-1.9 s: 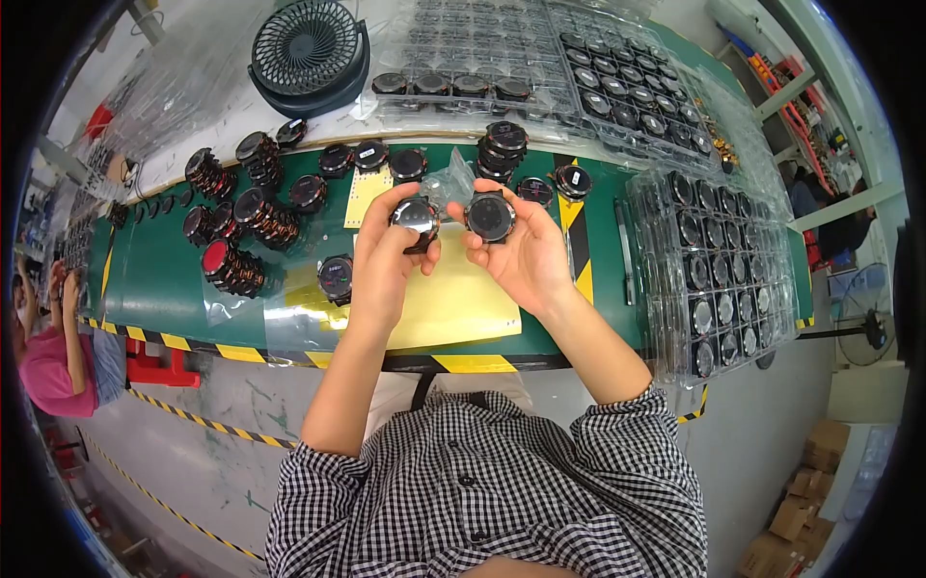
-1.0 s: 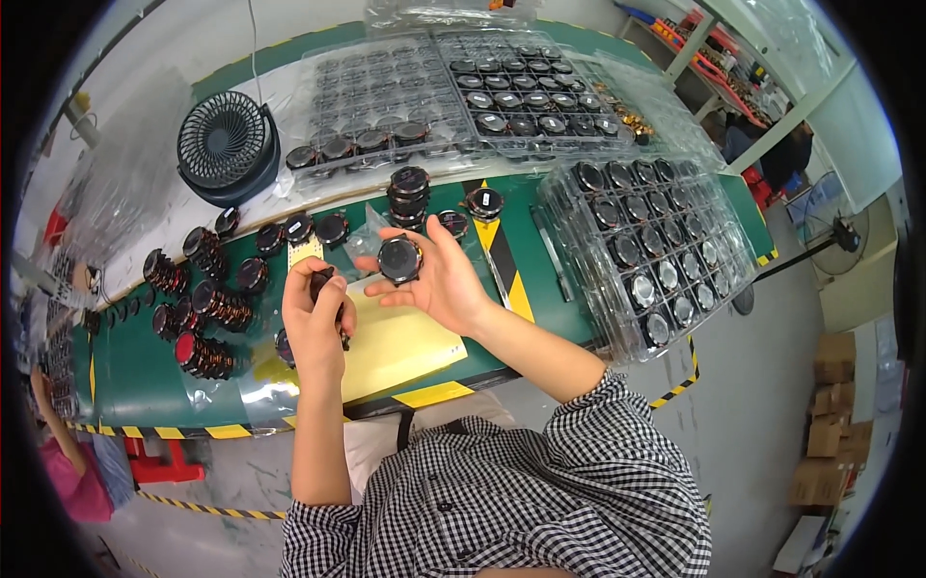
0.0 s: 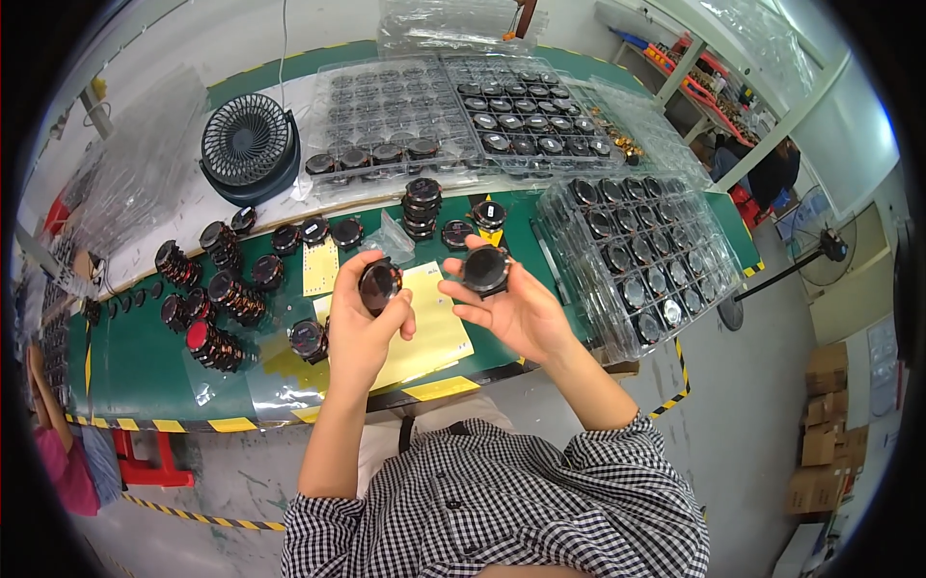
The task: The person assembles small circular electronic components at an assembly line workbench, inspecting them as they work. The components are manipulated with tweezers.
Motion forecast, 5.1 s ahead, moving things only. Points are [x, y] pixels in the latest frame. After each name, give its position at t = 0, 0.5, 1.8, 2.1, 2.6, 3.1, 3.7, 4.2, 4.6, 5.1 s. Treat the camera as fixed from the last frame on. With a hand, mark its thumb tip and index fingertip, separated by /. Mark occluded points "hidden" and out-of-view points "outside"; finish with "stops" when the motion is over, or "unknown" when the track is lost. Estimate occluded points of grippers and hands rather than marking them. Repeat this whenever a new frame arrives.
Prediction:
round black smartwatch body: [380, 286] [480, 298] [497, 321] [501, 311] [601, 278] [675, 181] hidden hidden hidden hidden
round black smartwatch body: [485, 270] hidden [515, 320] [509, 321] [605, 283] [675, 185] hidden hidden hidden hidden
round black smartwatch body: [307, 338] [307, 338] [307, 338] [307, 338] [307, 338] [307, 338] [307, 338] [311, 335] [301, 298] [363, 264]
round black smartwatch body: hidden [344, 327] [344, 327] [344, 327] [344, 327] [344, 327] [344, 327] [344, 327] [361, 272] [409, 257]
left hand: [406, 294]/[381, 256] [461, 282]/[457, 253] [474, 304]/[510, 247] [501, 300]/[494, 251] [541, 324]/[527, 271] [405, 381]/[401, 348] [413, 375]/[405, 343] [329, 352]/[303, 310] [323, 315]/[292, 272] [359, 268]/[363, 242]
right hand: [518, 259]/[472, 238] [466, 326]/[478, 263] [488, 355]/[519, 282] [502, 342]/[516, 280] [590, 307]/[599, 257] [665, 181]/[683, 172] [696, 206]/[704, 200] [370, 344]/[346, 295] [365, 296]/[350, 253] [422, 247]/[399, 234]

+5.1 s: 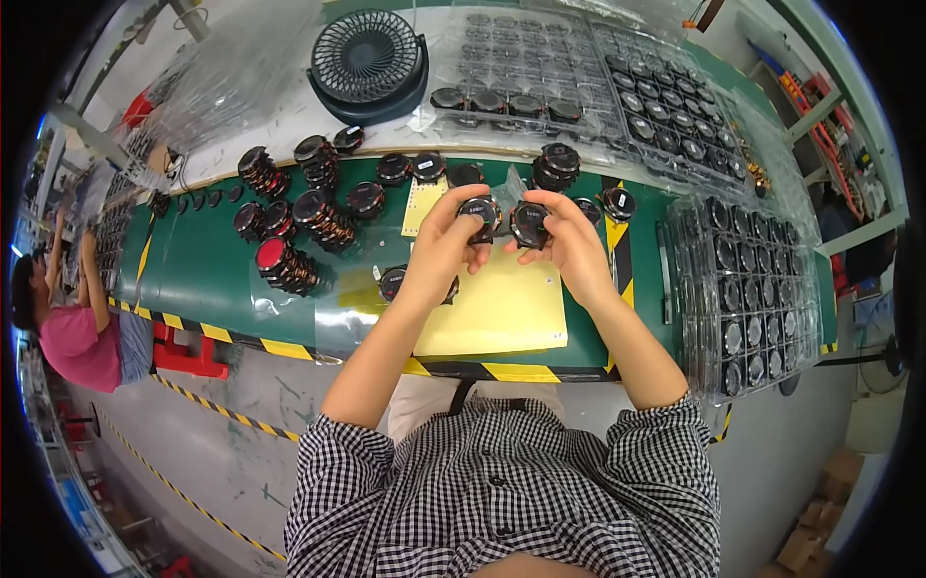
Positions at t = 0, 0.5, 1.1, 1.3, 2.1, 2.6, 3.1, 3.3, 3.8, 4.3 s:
round black smartwatch body: [479, 218] [484, 232] [488, 237] [490, 234] [492, 234] [489, 226] [488, 232] [485, 230] [487, 219] [482, 213]
round black smartwatch body: [531, 224] [539, 234] [540, 241] [539, 240] [538, 238] [538, 228] [536, 235] [536, 233] [536, 219] [541, 212]
left hand: [474, 222]/[484, 193] [480, 226]/[492, 206] [490, 221]/[499, 212] [492, 225]/[500, 212] [482, 221]/[495, 209] [493, 239]/[496, 200] [486, 219]/[493, 205] [481, 218]/[492, 205] [507, 239]/[484, 185] [485, 229]/[489, 191]
right hand: [548, 218]/[526, 197] [556, 214]/[528, 206] [543, 221]/[527, 217] [540, 225]/[524, 218] [553, 221]/[529, 213] [540, 235]/[530, 199] [550, 223]/[528, 206] [550, 227]/[527, 203] [523, 243]/[535, 186] [534, 230]/[541, 191]

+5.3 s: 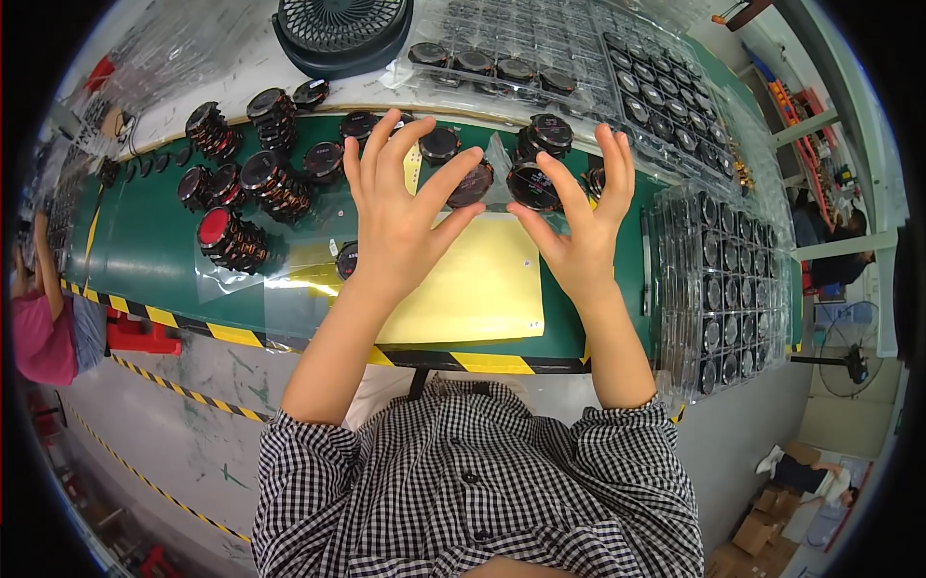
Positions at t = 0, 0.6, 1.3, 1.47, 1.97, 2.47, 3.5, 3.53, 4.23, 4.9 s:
round black smartwatch body: [467, 182] [469, 183] [464, 191] [464, 191] [465, 193] [465, 196] [479, 213] [490, 227] [452, 189] [463, 187]
left hand: [469, 209]/[477, 158] [469, 208]/[476, 152] [444, 198]/[467, 154] [445, 203]/[470, 157] unknown
right hand: [517, 207]/[541, 158] [515, 211]/[537, 155] [540, 192]/[528, 153] [538, 197]/[526, 153] [535, 200]/[525, 157] [535, 200]/[524, 157] [513, 220]/[551, 163] [512, 222]/[545, 164] [537, 190]/[519, 161] [504, 218]/[523, 159]

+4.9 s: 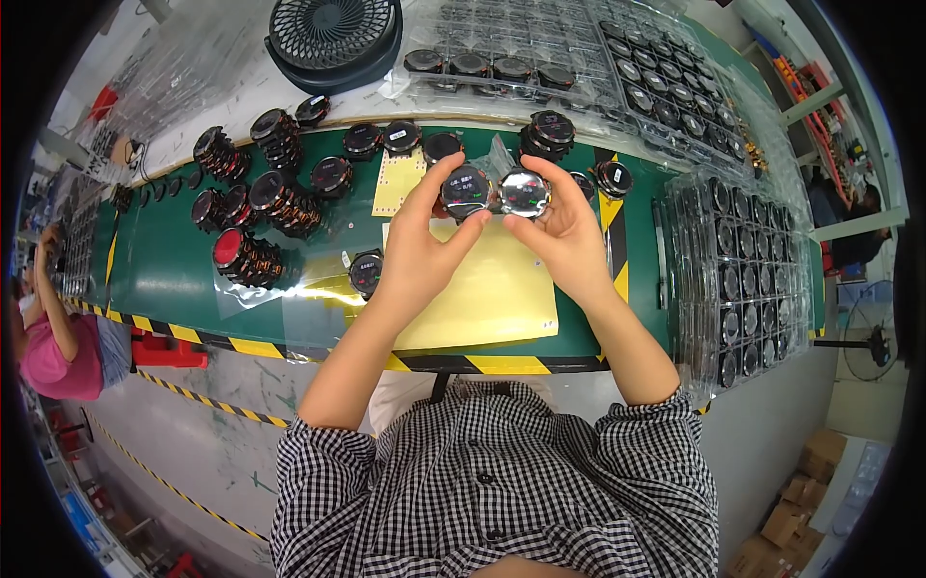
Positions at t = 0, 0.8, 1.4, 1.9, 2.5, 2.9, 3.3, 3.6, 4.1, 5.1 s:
round black smartwatch body: [466, 192] [461, 194] [459, 209] [454, 183] [461, 207] [459, 207] [455, 201] [455, 197] [455, 190] [558, 548]
round black smartwatch body: [524, 194] [521, 194] [516, 205] [518, 201] [517, 207] [519, 206] [516, 200] [551, 232] [537, 189] [539, 189]
left hand: [478, 220]/[459, 160] [478, 213]/[464, 162] [454, 209]/[474, 176] [424, 171]/[464, 187] [450, 205]/[470, 174] [451, 196]/[470, 176] [456, 243]/[460, 173] unknown
right hand: [509, 220]/[524, 159] [514, 211]/[521, 164] [535, 198]/[511, 173] [535, 195]/[517, 167] [533, 206]/[509, 174] [537, 202]/[511, 173] [511, 224]/[513, 168] [552, 284]/[533, 188] [594, 207]/[550, 146] [538, 206]/[538, 178]

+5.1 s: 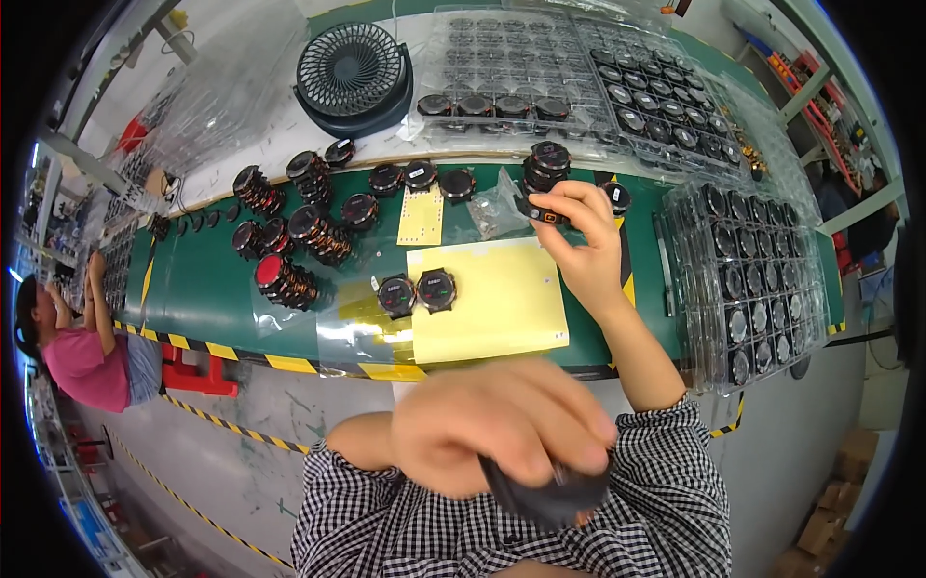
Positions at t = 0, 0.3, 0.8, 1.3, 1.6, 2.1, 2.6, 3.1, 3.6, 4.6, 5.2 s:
round black smartwatch body: [547, 488] [497, 540] [591, 572] [443, 280] [468, 205] [480, 215] [482, 225] [484, 221] [484, 217] [472, 226] [469, 207]
round black smartwatch body: [540, 211] [581, 298] [705, 377] [641, 497] [537, 207] [547, 216] [547, 228] [540, 217] [542, 215] [533, 221] [532, 200]
left hand: [509, 484]/[526, 459] [441, 513]/[472, 517] [541, 562]/[552, 566] [455, 293]/[430, 218] [465, 204]/[473, 176] [470, 208]/[489, 187] [462, 201]/[491, 198] [474, 218]/[491, 193] [483, 221]/[489, 190] [493, 224]/[483, 203] [494, 219]/[472, 177]
right hand: [541, 226]/[537, 201] [578, 315]/[586, 307] [641, 404]/[680, 405] [611, 513]/[640, 520] [546, 201]/[533, 167] [561, 195]/[535, 186] [569, 192]/[535, 197] [565, 204]/[531, 182] [558, 211]/[531, 181] [562, 201]/[529, 187] [551, 201]/[529, 171]

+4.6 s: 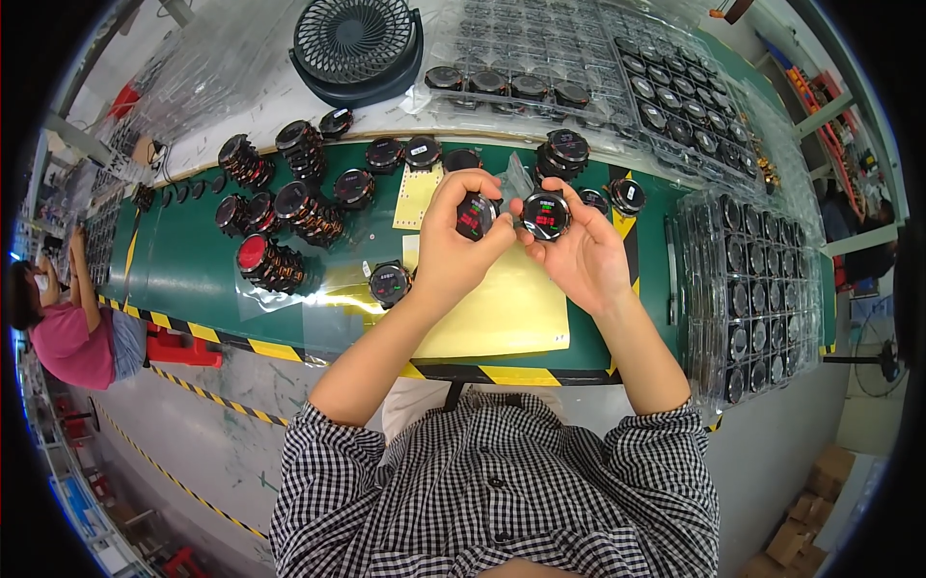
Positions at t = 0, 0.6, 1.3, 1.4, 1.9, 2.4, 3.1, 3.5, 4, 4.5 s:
round black smartwatch body: [476, 215] [475, 195] [475, 193] [475, 195] [499, 228] [501, 240] [501, 239] [519, 239] [518, 239] [480, 221]
round black smartwatch body: [544, 215] [545, 193] [551, 202] [545, 205] [536, 216] [541, 231] [544, 235] [545, 229] [547, 222] [549, 215]
left hand: [500, 215]/[490, 191] [502, 211]/[481, 161] [480, 203]/[482, 160] [501, 217]/[487, 167] [533, 249]/[511, 200] [529, 259]/[518, 211] [535, 266]/[523, 213] [544, 256]/[530, 211] [545, 257]/[528, 211] [514, 234]/[496, 193]
right hand: [578, 197]/[543, 178] [568, 198]/[544, 160] [571, 198]/[540, 172] [572, 193]/[533, 176] [547, 212]/[535, 187] [567, 202]/[555, 184] [567, 214]/[550, 190] [546, 228]/[544, 204] [551, 230]/[554, 194] [593, 191]/[533, 183]

